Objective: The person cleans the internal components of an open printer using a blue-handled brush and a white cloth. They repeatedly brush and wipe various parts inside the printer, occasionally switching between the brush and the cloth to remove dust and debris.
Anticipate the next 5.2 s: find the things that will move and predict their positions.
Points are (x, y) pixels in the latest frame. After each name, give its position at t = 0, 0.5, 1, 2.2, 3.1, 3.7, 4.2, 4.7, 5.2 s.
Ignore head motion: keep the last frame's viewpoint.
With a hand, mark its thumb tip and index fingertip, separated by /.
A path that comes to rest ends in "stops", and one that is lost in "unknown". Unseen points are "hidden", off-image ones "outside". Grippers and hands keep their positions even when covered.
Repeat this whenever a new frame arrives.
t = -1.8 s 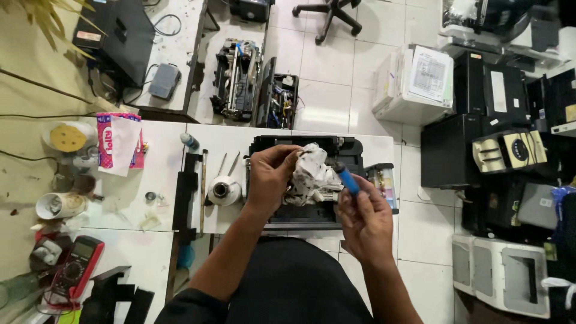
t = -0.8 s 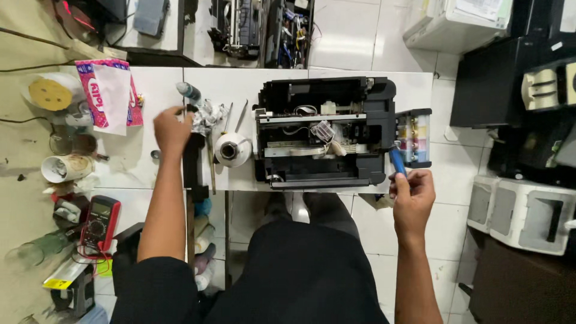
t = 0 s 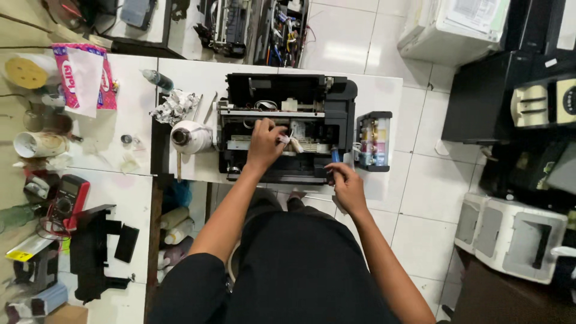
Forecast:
blue syringe-like tool: (336, 157) (311, 131) (305, 148) (313, 149) (317, 146) (315, 147) (310, 158) (314, 158) (313, 166)
white ink damper with magenta ink: hidden (284, 151) hidden hidden (270, 139) stops
left hand: (282, 142)/(283, 131) (283, 162)/(282, 142) (293, 140)/(290, 126) (281, 147)/(287, 143) (294, 152)/(288, 145) (294, 148)/(289, 143) (294, 151)/(294, 140) (296, 146)/(296, 139) (295, 145)/(296, 139)
right hand: (336, 171)/(325, 168) (299, 149)/(302, 137) (291, 160)/(296, 149) (295, 149)/(308, 141) (300, 147)/(312, 139) (315, 156)/(310, 143) (309, 169)/(312, 152) (320, 161)/(318, 155) (315, 165)/(316, 160)

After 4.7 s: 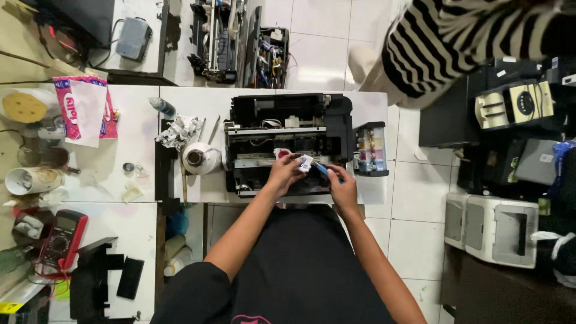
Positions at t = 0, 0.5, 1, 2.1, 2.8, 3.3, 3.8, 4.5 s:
right hand: (328, 172)/(326, 166) (324, 176)/(324, 171) (323, 177)/(323, 172) (323, 171)/(320, 166) (337, 182)/(339, 176) (333, 186)/(336, 184) (335, 185)/(339, 182) (335, 182)/(340, 180)

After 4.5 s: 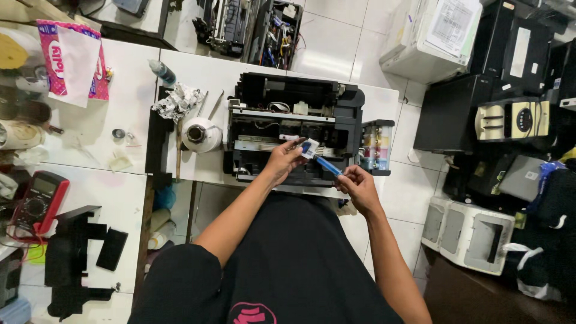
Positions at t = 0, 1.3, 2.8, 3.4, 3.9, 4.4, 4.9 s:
right hand: (337, 176)/(341, 175) (340, 169)/(356, 178) (340, 166)/(361, 177) (341, 166)/(363, 174) (341, 166)/(363, 172) (342, 169)/(363, 174) (339, 165)/(346, 163)

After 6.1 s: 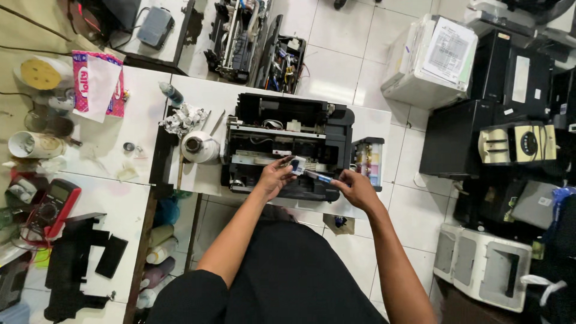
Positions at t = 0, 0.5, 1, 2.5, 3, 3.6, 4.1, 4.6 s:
blue syringe-like tool: (324, 179) (323, 179) (324, 178) (321, 175) (318, 174) (319, 175) (237, 164) (191, 164)
left hand: (293, 167)/(291, 157) (294, 169)/(292, 158) (295, 168)/(293, 158) (293, 164)/(291, 154) (291, 161)/(290, 154) (289, 158)/(283, 150) (257, 178)/(244, 155) (200, 171)/(194, 153)
right hand: (333, 182)/(339, 185) (331, 183)/(342, 187) (331, 182)/(342, 186) (330, 179)/(341, 181) (326, 181)/(336, 180) (323, 184)/(333, 188) (241, 174)/(248, 172) (207, 173)/(198, 152)

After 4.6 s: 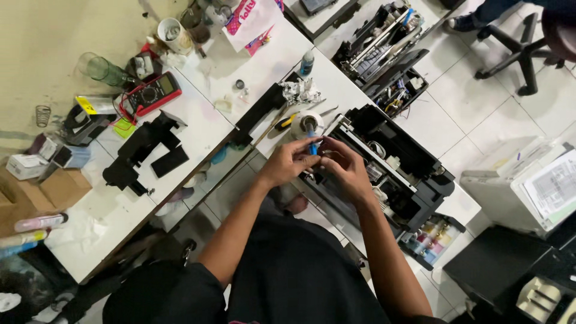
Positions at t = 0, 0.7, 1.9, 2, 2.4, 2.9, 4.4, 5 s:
crumpled ink-stained white tissue: (301, 92) (301, 92) (301, 92) (301, 92) (308, 97) (304, 96) (383, 195) (381, 198)
blue syringe-like tool: (313, 144) (310, 135) (323, 138) (329, 137) (343, 156) (351, 175) (411, 221) (401, 220)
left hand: (321, 157)/(320, 135) (313, 151)/(313, 113) (330, 157)/(330, 145) (330, 146)/(328, 141) (304, 103)/(311, 92) (298, 100)/(298, 95) (397, 198)/(399, 186) (391, 206)/(396, 187)
right hand: (321, 160)/(323, 137) (313, 153)/(316, 138) (327, 136)/(326, 137) (329, 136)/(330, 132) (340, 157)/(346, 149) (350, 178)/(357, 170) (401, 215)/(409, 207) (392, 214)/(397, 205)

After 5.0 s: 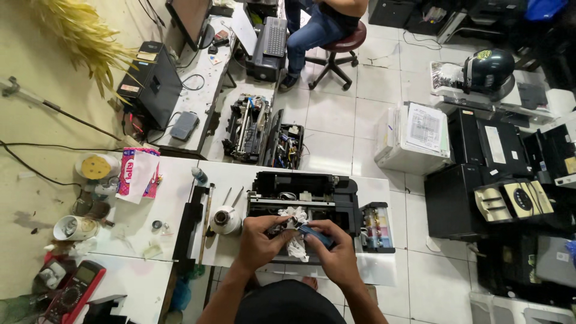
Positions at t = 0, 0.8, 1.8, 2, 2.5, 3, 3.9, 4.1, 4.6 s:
crumpled ink-stained white tissue: (295, 230) (288, 248) (207, 176) (201, 195) (199, 207) stops
blue syringe-like tool: (316, 235) (300, 242) (318, 212) (324, 208) (362, 223) (375, 242) (334, 230) (335, 229) (332, 234)
left hand: (298, 232)/(292, 217) (290, 237)/(290, 230) (214, 177)/(205, 174) (200, 190)/(191, 185) (243, 192)/(241, 190) (311, 229)/(315, 223) (300, 232)/(304, 228) (298, 229)/(303, 213) (309, 224)/(309, 221)
right hand: (307, 236)/(307, 227) (304, 242)/(298, 241) (316, 211)/(318, 203) (325, 209)/(326, 203) (363, 227)/(364, 219) (379, 248)/(378, 239) (315, 230)/(319, 237) (312, 228)/(322, 233) (332, 229)/(331, 239)

